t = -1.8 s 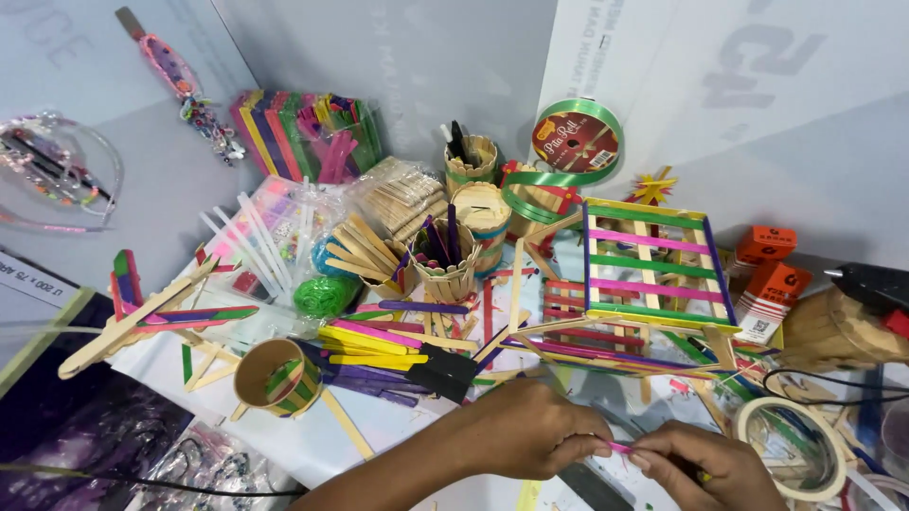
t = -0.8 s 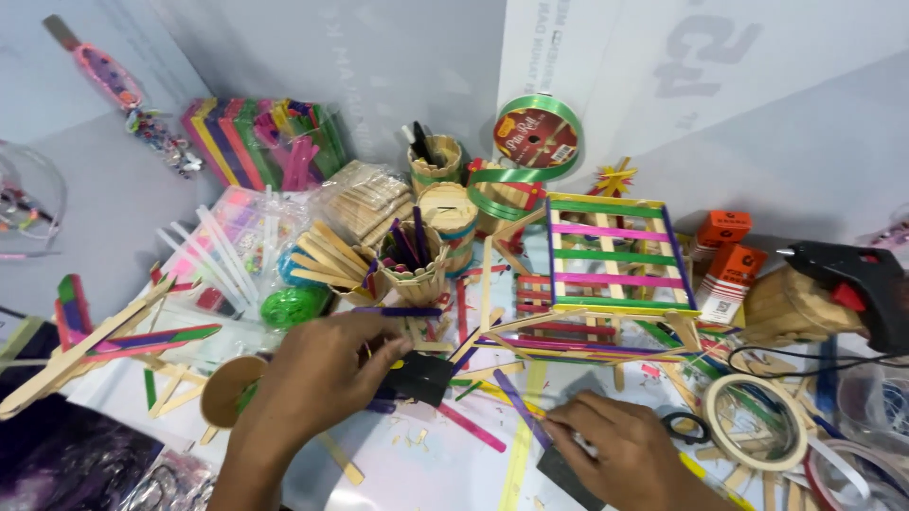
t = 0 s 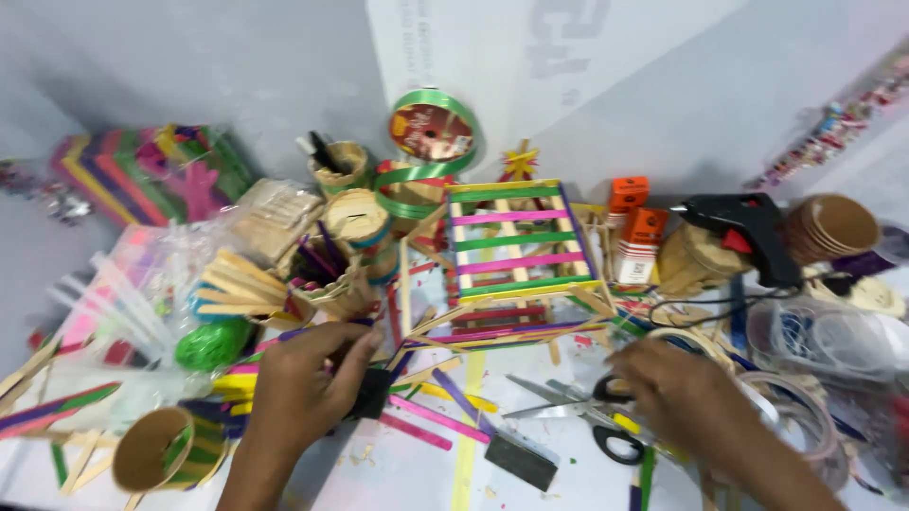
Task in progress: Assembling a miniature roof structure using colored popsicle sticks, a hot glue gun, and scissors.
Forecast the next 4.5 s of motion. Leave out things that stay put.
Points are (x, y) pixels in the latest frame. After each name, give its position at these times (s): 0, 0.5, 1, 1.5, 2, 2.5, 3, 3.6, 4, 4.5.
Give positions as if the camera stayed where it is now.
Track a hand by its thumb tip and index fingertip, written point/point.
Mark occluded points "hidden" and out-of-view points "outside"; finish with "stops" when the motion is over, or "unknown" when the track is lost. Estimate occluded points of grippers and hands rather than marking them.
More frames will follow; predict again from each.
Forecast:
plain wooden popsicle stick: hidden hidden hidden hidden (628, 368) (611, 360) (553, 368) (553, 396) stops
cream masking tape roll: (690, 348) (690, 348) (690, 348) (690, 348) (690, 348) (690, 348) (679, 354) (664, 400) stops
left hand: (374, 339)/(373, 339) (367, 332)/(372, 338) (364, 331)/(370, 341) (368, 332)/(375, 338) (368, 335)/(376, 339) (471, 390)/(465, 372) (516, 393)/(514, 401) (518, 413)/(518, 422) stops
right hand: (620, 378)/(610, 372) (633, 367)/(632, 355) (649, 407)/(645, 407) (648, 408)/(657, 419) (678, 333)/(672, 318) (674, 342)/(674, 334) (690, 370)/(679, 356) (691, 365)/(690, 375) (713, 356)/(689, 349) (698, 335)/(699, 342)

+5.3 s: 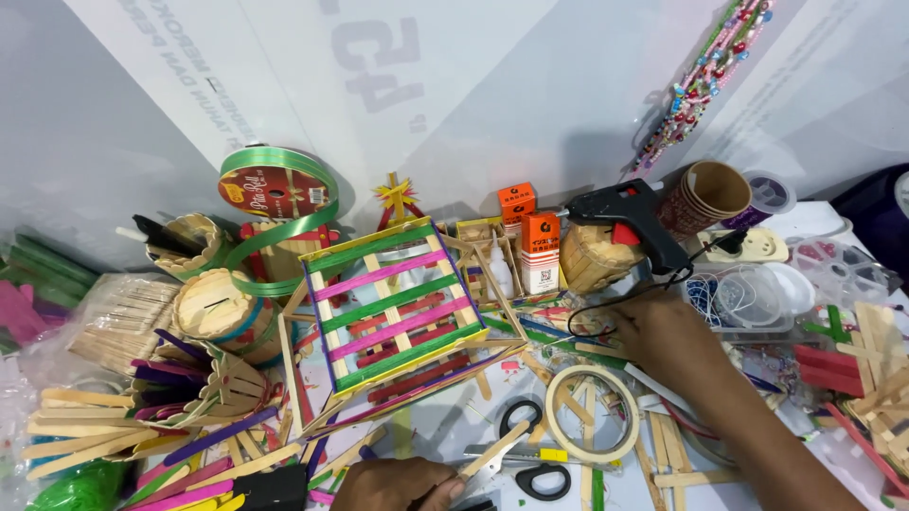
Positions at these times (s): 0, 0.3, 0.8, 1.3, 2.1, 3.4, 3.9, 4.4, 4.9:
black-handled scissors: (506, 454) (506, 454) (506, 454) (506, 454) (506, 454) (506, 454) (489, 468) (479, 491) (484, 500)
plain wooden popsicle stick: (496, 450) (491, 456) (495, 492) (452, 485) stops
short plain wooden stick piece: hidden hidden (624, 326) (563, 346) (447, 460) (404, 475) (406, 472) (411, 475) (422, 477)
left hand: (457, 483)/(458, 478) (462, 485)/(453, 496) (464, 480)/(486, 474) (463, 467)/(470, 426) (437, 467)/(433, 463) (403, 447)/(427, 447) (407, 447)/(432, 445) (416, 455)/(439, 445) (424, 470)/(442, 438)
right hand: (612, 321)/(607, 314) (609, 321)/(616, 323) (635, 328)/(631, 333) (569, 360)/(559, 355) (462, 463)/(457, 457) (550, 427)/(538, 425) (525, 459)/(498, 432) (524, 506)/(490, 465) outside/(489, 483)

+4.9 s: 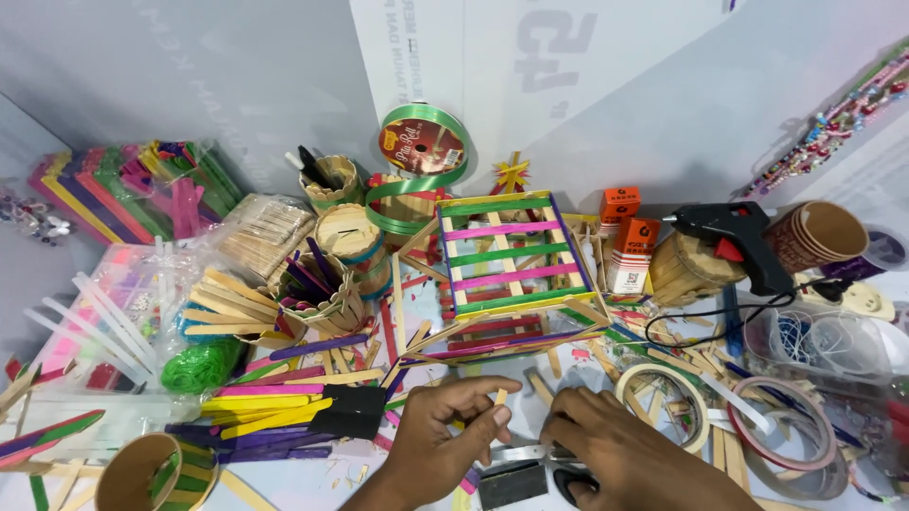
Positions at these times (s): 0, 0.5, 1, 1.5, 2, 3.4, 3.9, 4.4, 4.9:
long green popsicle stick: hidden hidden (648, 315) (648, 315) (648, 315) (648, 315) (623, 322) (661, 299) (691, 288)
right hand: (572, 487)/(543, 448) (567, 474)/(579, 466) (632, 370)/(633, 374) (667, 340)/(669, 319) (661, 341)/(649, 323) (615, 338)/(617, 338) (622, 345)/(626, 351) (652, 311)/(647, 313) (684, 294)/(684, 300)

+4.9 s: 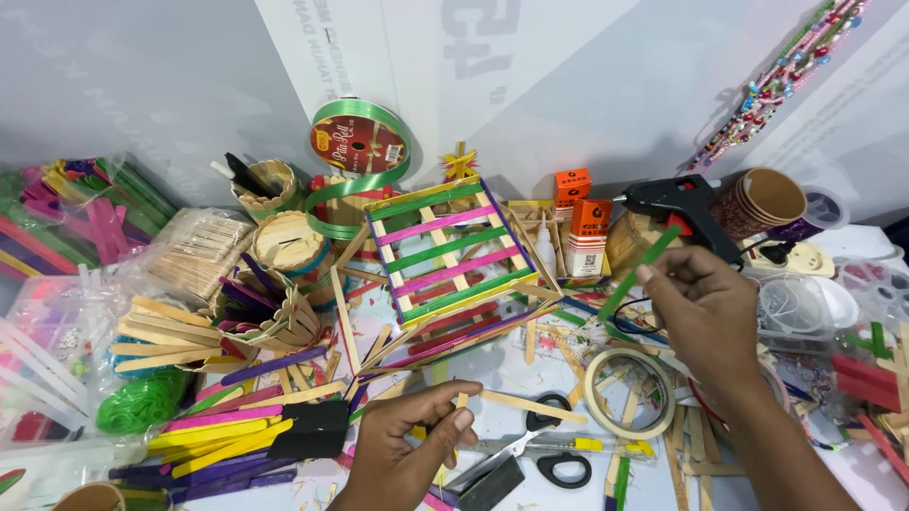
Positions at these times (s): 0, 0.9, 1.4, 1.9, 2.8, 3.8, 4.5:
short plain wooden stick piece: (459, 419) (468, 409) (478, 408) (473, 407) hidden hidden hidden
long green popsicle stick: (638, 274) (507, 438) stops
shorter green popsicle stick: hidden hidden hidden (620, 312) (476, 404) (449, 381) (445, 379)
left hand: (467, 413)/(480, 386) (476, 413)/(489, 382) (480, 421)/(497, 390) (477, 424)/(487, 380) (480, 407)/(498, 396) (450, 392)/(470, 367) (449, 391)/(468, 360)
right hand: (640, 273)/(640, 279) (607, 341)/(598, 341) (614, 336)/(626, 343) (628, 296)/(627, 301) (511, 405)/(504, 406) (566, 448)/(548, 428) (555, 432)/(526, 420)

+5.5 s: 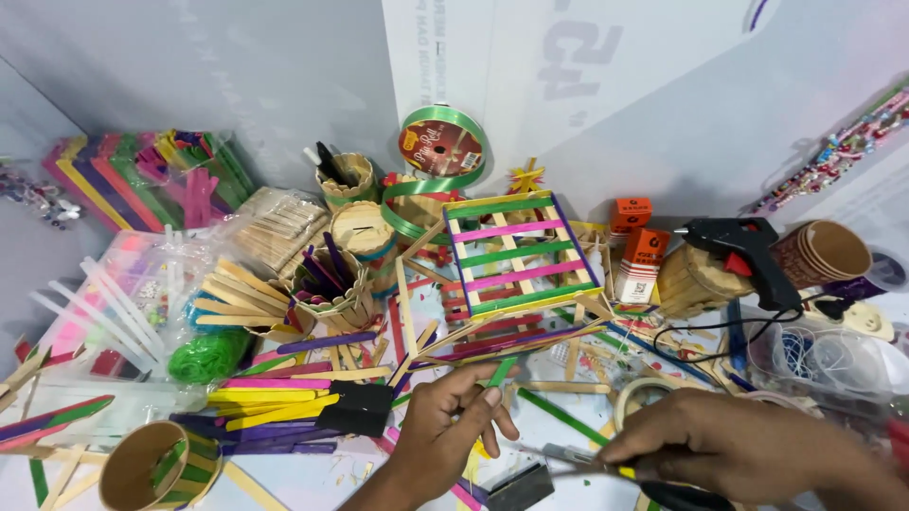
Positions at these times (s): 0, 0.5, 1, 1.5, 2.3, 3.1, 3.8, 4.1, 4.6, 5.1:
black-handled scissors: (611, 470) (589, 441) (570, 447) (563, 436) (563, 440) (583, 440) (575, 431) (607, 404) (623, 407) (602, 412)
shorter green popsicle stick: (497, 379) (500, 377) (509, 389) (529, 410) (527, 433) (529, 411) (519, 415) (523, 421) (538, 432) (542, 462)
left hand: (497, 391)/(516, 369) (496, 386)/(518, 371) (504, 398)/(524, 384) (529, 421)/(542, 420) (535, 428)/(552, 431) (532, 419)/(545, 422) (521, 410)/(509, 400) (527, 418)/(511, 413) (538, 435)/(515, 433) (556, 451)/(560, 451)
right hand: (638, 470)/(591, 476) (627, 472)/(576, 438) (565, 482)/(536, 435) (558, 475)/(535, 424) (553, 479)/(532, 430) (570, 486)/(554, 426) (554, 475)/(547, 424) (572, 442)/(575, 400) (581, 441)/(589, 396) (563, 451)/(570, 402)

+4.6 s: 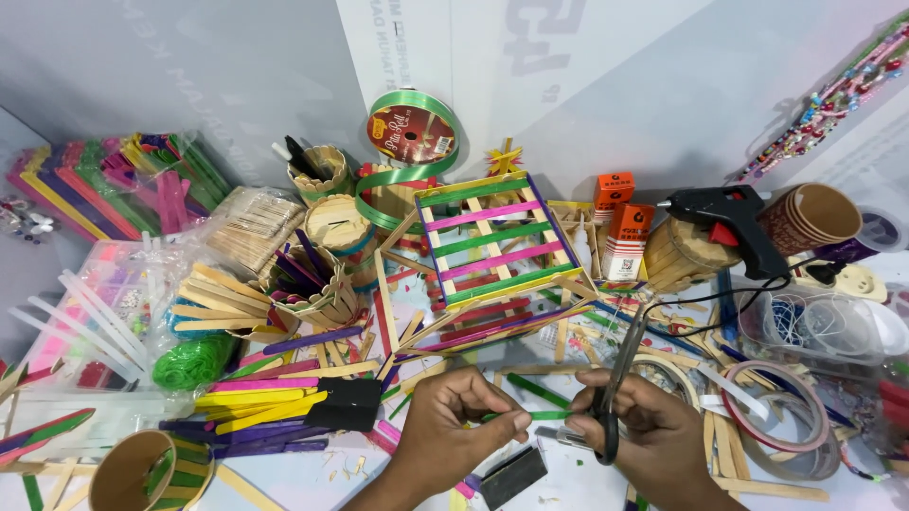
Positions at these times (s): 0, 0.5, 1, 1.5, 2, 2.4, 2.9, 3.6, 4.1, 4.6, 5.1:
black-handled scissors: (615, 386) (594, 392) (559, 442) (558, 433) (555, 431) (554, 424) (595, 382) (626, 365) (620, 363) (575, 440) (576, 440)
shorter green popsicle stick: (531, 416) (536, 446) (516, 421) (520, 425) (520, 427) (520, 431) (547, 420) (546, 392) (511, 362) (511, 350) (513, 359)
left hand: (529, 419)/(507, 419) (549, 434)/(553, 433) (525, 409)/(516, 384) (532, 414)/(523, 392) (531, 415)/(523, 395) (532, 417)/(523, 398) (541, 431)/(546, 388) (507, 394)/(509, 370) (472, 381)/(477, 370) (475, 374)/(467, 371) (476, 382)/(464, 384)
right hand: (575, 422)/(582, 376) (558, 432)/(563, 383) (542, 468)/(526, 427) (549, 470)/(530, 424) (550, 475)/(540, 409) (550, 475)/(549, 401) (562, 428)/(562, 378) (587, 397)/(597, 355) (584, 386)/(599, 345) (561, 483)/(546, 441) (573, 483)/(552, 449)

